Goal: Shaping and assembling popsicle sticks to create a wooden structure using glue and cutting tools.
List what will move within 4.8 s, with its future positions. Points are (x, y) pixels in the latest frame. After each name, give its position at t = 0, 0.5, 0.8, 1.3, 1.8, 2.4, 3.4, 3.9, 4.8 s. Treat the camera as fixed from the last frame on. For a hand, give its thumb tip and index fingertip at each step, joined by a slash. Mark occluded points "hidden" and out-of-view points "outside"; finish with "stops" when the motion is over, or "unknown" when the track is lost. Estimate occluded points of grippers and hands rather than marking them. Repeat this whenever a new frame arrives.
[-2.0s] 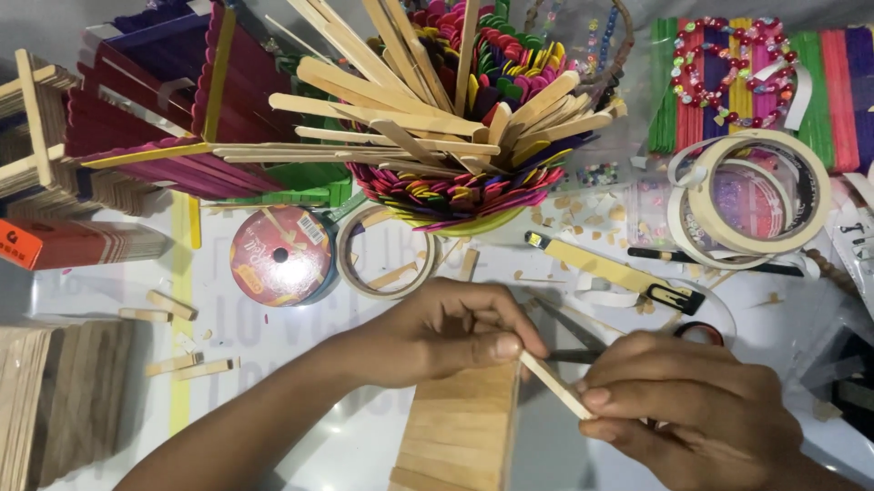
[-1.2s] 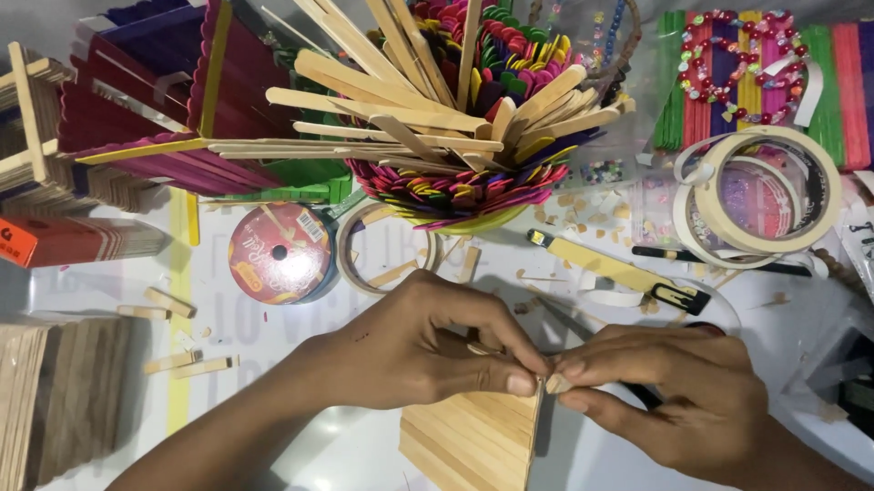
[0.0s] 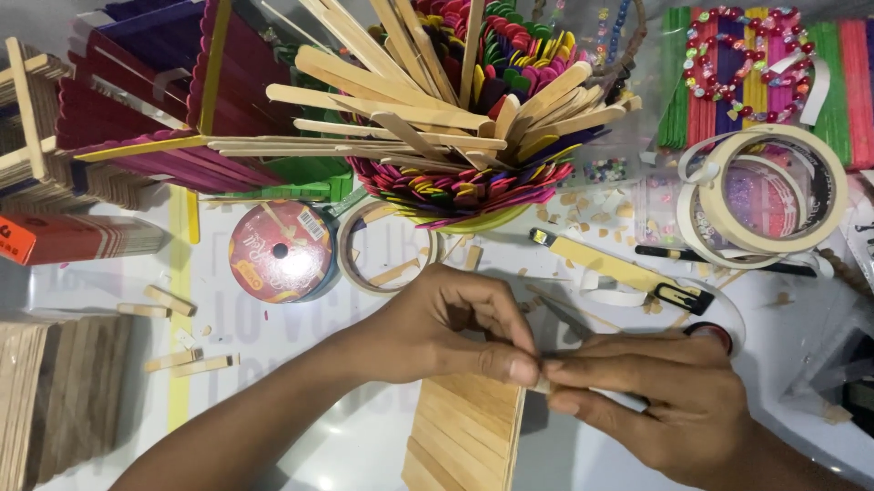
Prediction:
panel of joined popsicle sticks: (467, 417) (469, 415) (470, 414) (467, 413) (465, 417) (459, 417) (428, 420) (408, 425) (408, 425)
short wooden stick piece: (542, 381) (542, 363) (540, 361) (542, 359) (537, 366) (535, 363) hidden hidden hidden
left hand: (527, 377)/(527, 354) (526, 353)/(527, 344) (522, 346)/(526, 341) (523, 347)/(530, 338) (522, 364)/(522, 355) (523, 364)/(522, 354) (519, 353)/(509, 357) (513, 353)/(505, 360) (513, 363)/(503, 361)
right hand: (549, 397)/(551, 366) (549, 377)/(561, 355) (546, 374)/(559, 352) (550, 375)/(556, 370) (547, 375)/(552, 364) (550, 374)/(549, 361) (515, 355)/(527, 352) (519, 356)/(525, 350) (556, 337)/(552, 326)

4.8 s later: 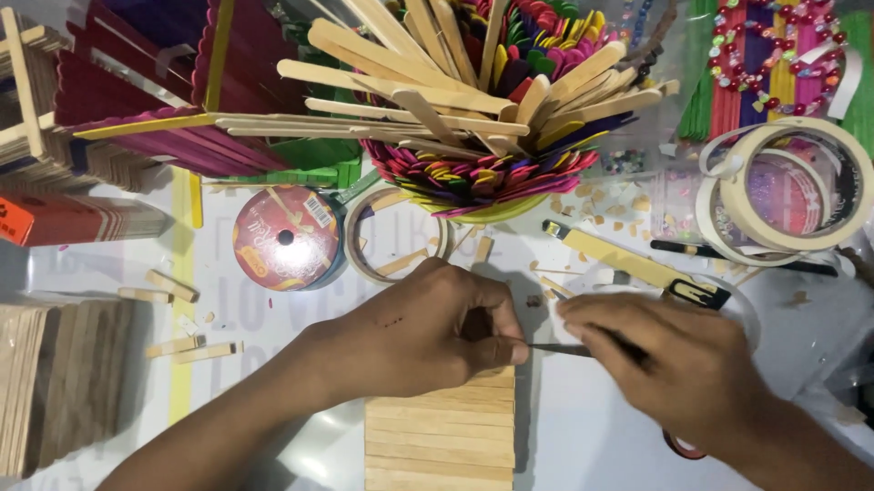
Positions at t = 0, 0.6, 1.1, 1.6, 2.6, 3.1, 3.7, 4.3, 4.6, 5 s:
orange and white glue box: (76, 220) (76, 220) (76, 220) (76, 220) (553, 338) (515, 371) (532, 375) (557, 380) (371, 357) (208, 326)
white glue bottle: hidden hidden hidden hidden hidden hidden hidden hidden (582, 340) (624, 364)
white pointed glue cap: hidden hidden hidden hidden hidden hidden hidden hidden (703, 351) (662, 310)
left hand: (523, 358)/(513, 356) (526, 357)/(517, 357) (428, 373)/(436, 339) (81, 237)/(42, 213) (602, 386)/(597, 330) (522, 465)/(554, 345) (540, 432)/(548, 331) (568, 435)/(531, 372) (416, 407)/(380, 330) (341, 415)/(307, 354)
right hand: (567, 332)/(563, 321) (550, 345)/(551, 316) (552, 347)/(535, 310) (552, 354)/(542, 299) (610, 379)/(621, 337) (611, 418)/(616, 410) (579, 457)/(579, 394) (571, 369)/(582, 357) (658, 358)/(663, 326) (644, 356)/(596, 307)

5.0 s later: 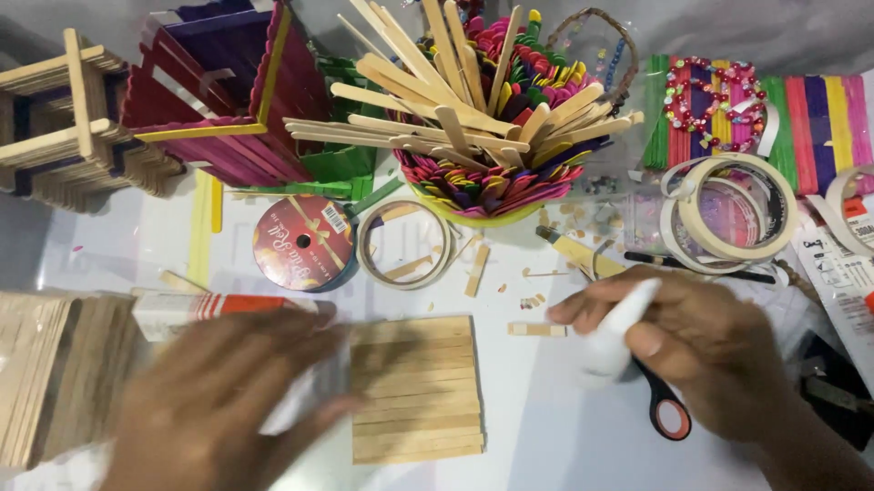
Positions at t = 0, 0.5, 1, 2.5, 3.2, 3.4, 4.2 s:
white glue bottle: (610, 344) (572, 359) (561, 355) (550, 342) (539, 342) (534, 353) (525, 339)
white pointed glue cap: (639, 297) hidden hidden (620, 322) hidden hidden (631, 291)
left hand: (363, 394)/(337, 336) (561, 362)/(527, 353) (580, 363)/(506, 342) (579, 374)/(573, 302) (557, 363)/(561, 320) (563, 373)/(565, 338) (540, 356)/(539, 321)
right hand: (626, 333)/(585, 299) (571, 373)/(551, 340) (555, 364)/(559, 342) (593, 347)/(588, 315) (572, 343)/(612, 359) (574, 360)/(620, 377) (635, 296)/(642, 308)

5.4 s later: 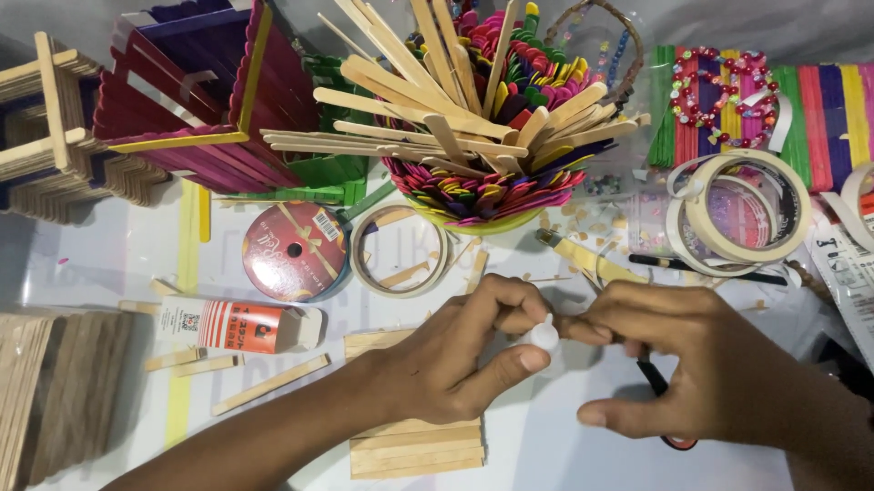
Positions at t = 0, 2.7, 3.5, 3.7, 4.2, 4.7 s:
white glue bottle: (538, 340) (681, 361) (534, 334) (531, 339) stops
black and red scissors: (642, 355) (642, 355) (638, 350) (648, 358) (691, 375) (745, 397)
left hand: (537, 354)/(537, 315) (531, 319)/(503, 302) (532, 342)/(590, 346) (531, 350)/(593, 347) (526, 353)/(575, 350) (535, 351)/(576, 350)
right hand: (579, 406)/(584, 349) (676, 373)/(655, 336) (668, 420)/(652, 353) (682, 420)/(671, 366) unknown

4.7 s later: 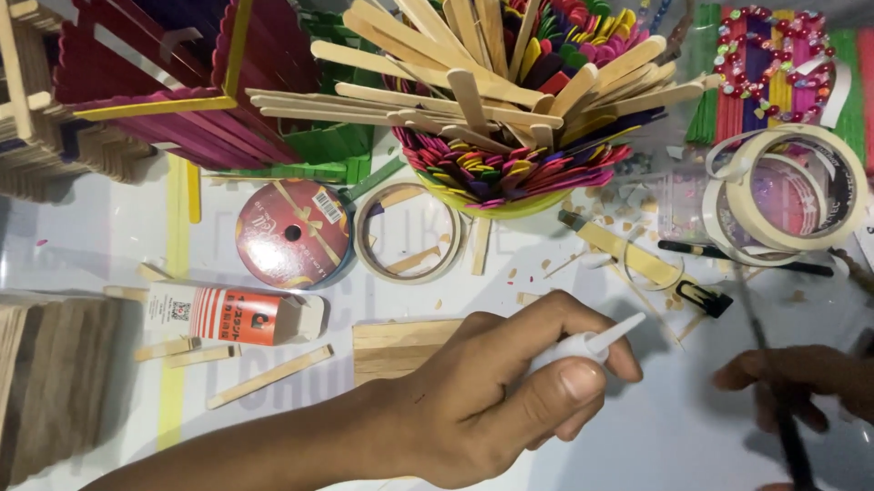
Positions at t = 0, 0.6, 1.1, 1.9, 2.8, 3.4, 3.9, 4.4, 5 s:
white glue bottle: (571, 355) (576, 367) (574, 361) (581, 356) (581, 355) (597, 376) (578, 384) (551, 408) (536, 431)
black and red scissors: (776, 396) (687, 391) (677, 393) (644, 398) (636, 388) (642, 408) (663, 403) (712, 369) (641, 334)
left hand: (589, 370)/(626, 363) (600, 372)/(649, 381) (599, 364)/(643, 375) (598, 354)/(615, 380) (598, 353)/(614, 384) (608, 380)/(613, 397) (585, 396)/(599, 411) (556, 408)/(571, 431) (539, 415)/(532, 456)
right hand: outside/(733, 351) outside/(654, 362) (693, 484)/(665, 350) (651, 472)/(634, 351) (609, 471)/(641, 353) (630, 470)/(620, 388) (616, 459)/(635, 398) (657, 440)/(674, 364) (672, 408)/(664, 310)

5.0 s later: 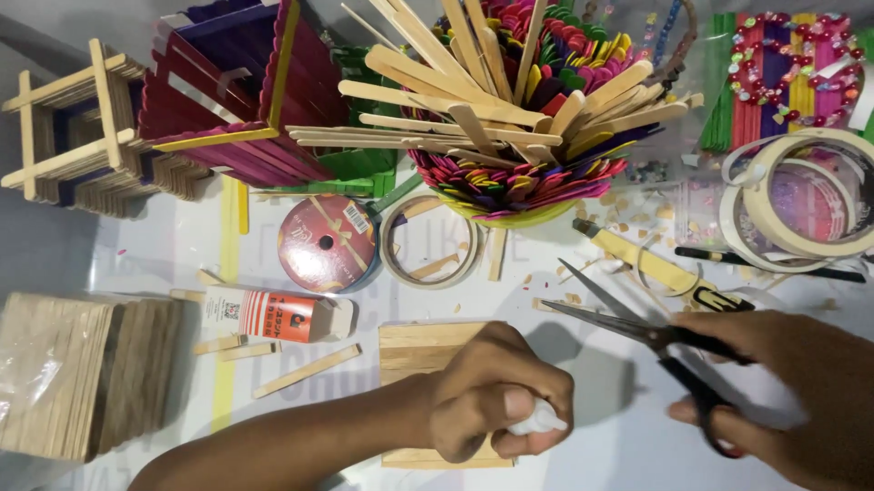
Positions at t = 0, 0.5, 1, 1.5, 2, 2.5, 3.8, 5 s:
short wooden stick piece: hidden hidden hidden (585, 317) (568, 324) (524, 330) (524, 304) (543, 304)
white glue bottle: (537, 417) (554, 348) (644, 332) (713, 294) (683, 341) (674, 338) (667, 356) (660, 340)
black and red scissors: (661, 338) (710, 376) (696, 373) stops
left hand: (535, 401)/(536, 443) (546, 369)/(600, 346) (616, 347)/(632, 266) (572, 324)/(571, 314) (546, 322)/(567, 320) (557, 350)/(536, 327) (546, 321)/(559, 315) (542, 309)/(579, 304)
right hand: (694, 414)/(685, 315) (772, 410)/(732, 382) (632, 355)/(624, 308) (689, 313)/(684, 262) (666, 353)/(661, 308) (660, 350)/(654, 305) (651, 371)/(643, 324) (638, 352)/(638, 335)

